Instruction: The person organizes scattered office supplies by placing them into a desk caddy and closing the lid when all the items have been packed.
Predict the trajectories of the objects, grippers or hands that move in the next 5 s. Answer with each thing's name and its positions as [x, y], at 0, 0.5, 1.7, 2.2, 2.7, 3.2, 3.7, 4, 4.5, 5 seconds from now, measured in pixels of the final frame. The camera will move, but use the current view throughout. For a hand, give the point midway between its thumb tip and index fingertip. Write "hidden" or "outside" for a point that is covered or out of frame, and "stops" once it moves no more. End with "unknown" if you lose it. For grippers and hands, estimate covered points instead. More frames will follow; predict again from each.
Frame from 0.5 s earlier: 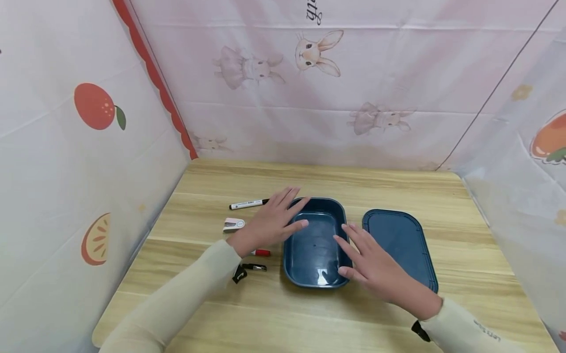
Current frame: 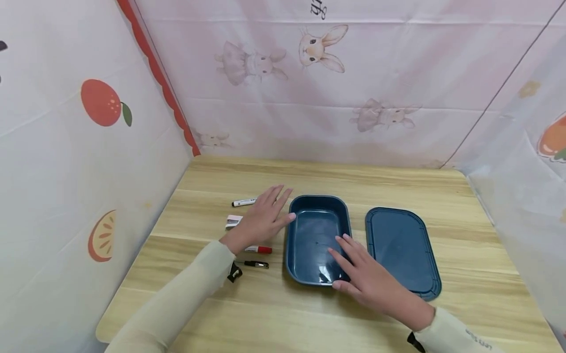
white marker with black cap: [250, 202] [250, 202] [250, 202] [255, 200] [254, 198] [256, 195] [271, 191] [283, 190] [303, 203] [313, 207]
left hand: [289, 201] [267, 195] [241, 198] [235, 203] [234, 205] [236, 204] [249, 198] [260, 198] [279, 205] [290, 206]

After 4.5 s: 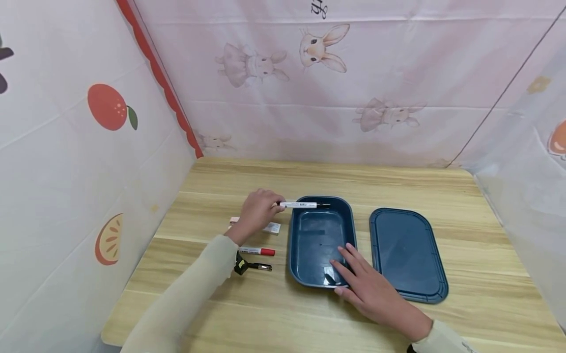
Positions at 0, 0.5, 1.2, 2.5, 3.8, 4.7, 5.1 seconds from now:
white marker with black cap: [304, 205] [314, 209] [321, 214] [324, 217] stops
left hand: [281, 206] [293, 208] [302, 209] [302, 212] [307, 201] [271, 202] [253, 206]

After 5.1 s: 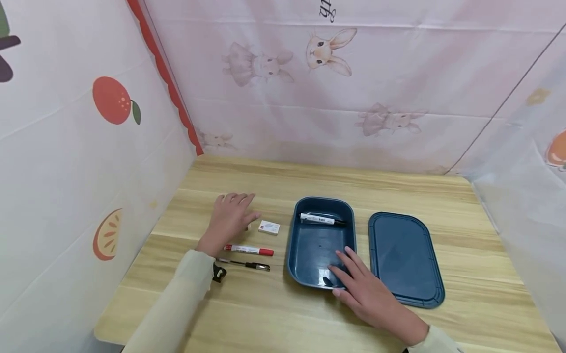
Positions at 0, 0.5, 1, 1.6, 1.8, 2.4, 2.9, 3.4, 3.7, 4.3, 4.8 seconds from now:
small white stapler: [239, 223] [239, 223] [239, 223] [239, 223] [240, 222] [259, 214] [279, 214] [292, 211] [303, 216] [312, 221] [315, 224]
left hand: [253, 205] [238, 212] [232, 221] [232, 222] [232, 221] [251, 214] [271, 214] [283, 210] [296, 213] [306, 218] [309, 222]

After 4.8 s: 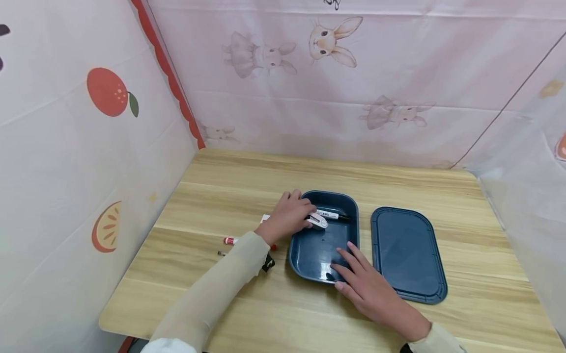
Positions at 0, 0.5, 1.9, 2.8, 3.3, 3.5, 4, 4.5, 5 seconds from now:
left hand: [310, 218] [306, 218] [315, 211] [283, 210] [269, 216] [267, 217] [265, 221] [263, 220] [261, 210]

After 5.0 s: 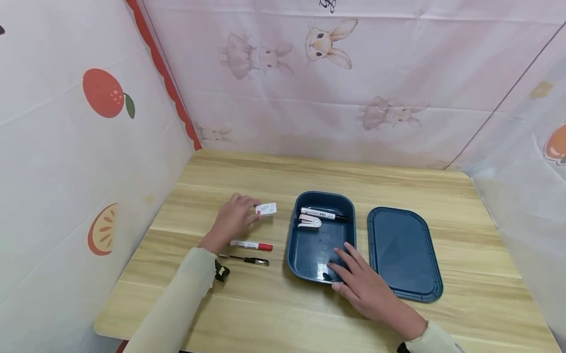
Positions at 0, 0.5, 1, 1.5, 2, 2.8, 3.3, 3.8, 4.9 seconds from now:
small white staple box: [266, 209] [282, 206] [313, 213] [329, 217] [335, 223] [333, 228] stops
left hand: [258, 210] [275, 207] [303, 213] [319, 216] [326, 221] [323, 225] [323, 225] [328, 218] [308, 208]

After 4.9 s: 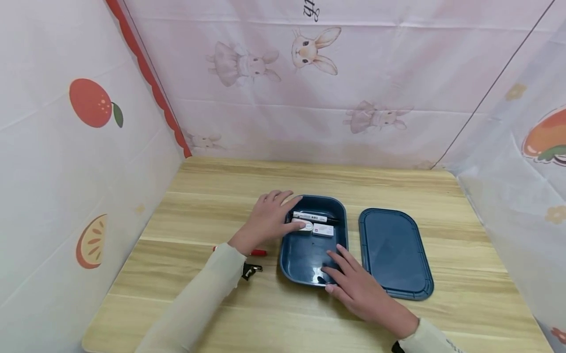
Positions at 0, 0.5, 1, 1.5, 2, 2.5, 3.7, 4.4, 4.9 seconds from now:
white marker with red cap: [256, 253] [256, 253] [256, 253] [256, 253] [256, 253] [228, 258] [243, 236] [278, 227] [301, 234]
left hand: [300, 210] [282, 215] [263, 222] [243, 231] [229, 241] [223, 251] [233, 235] [263, 225] [286, 227]

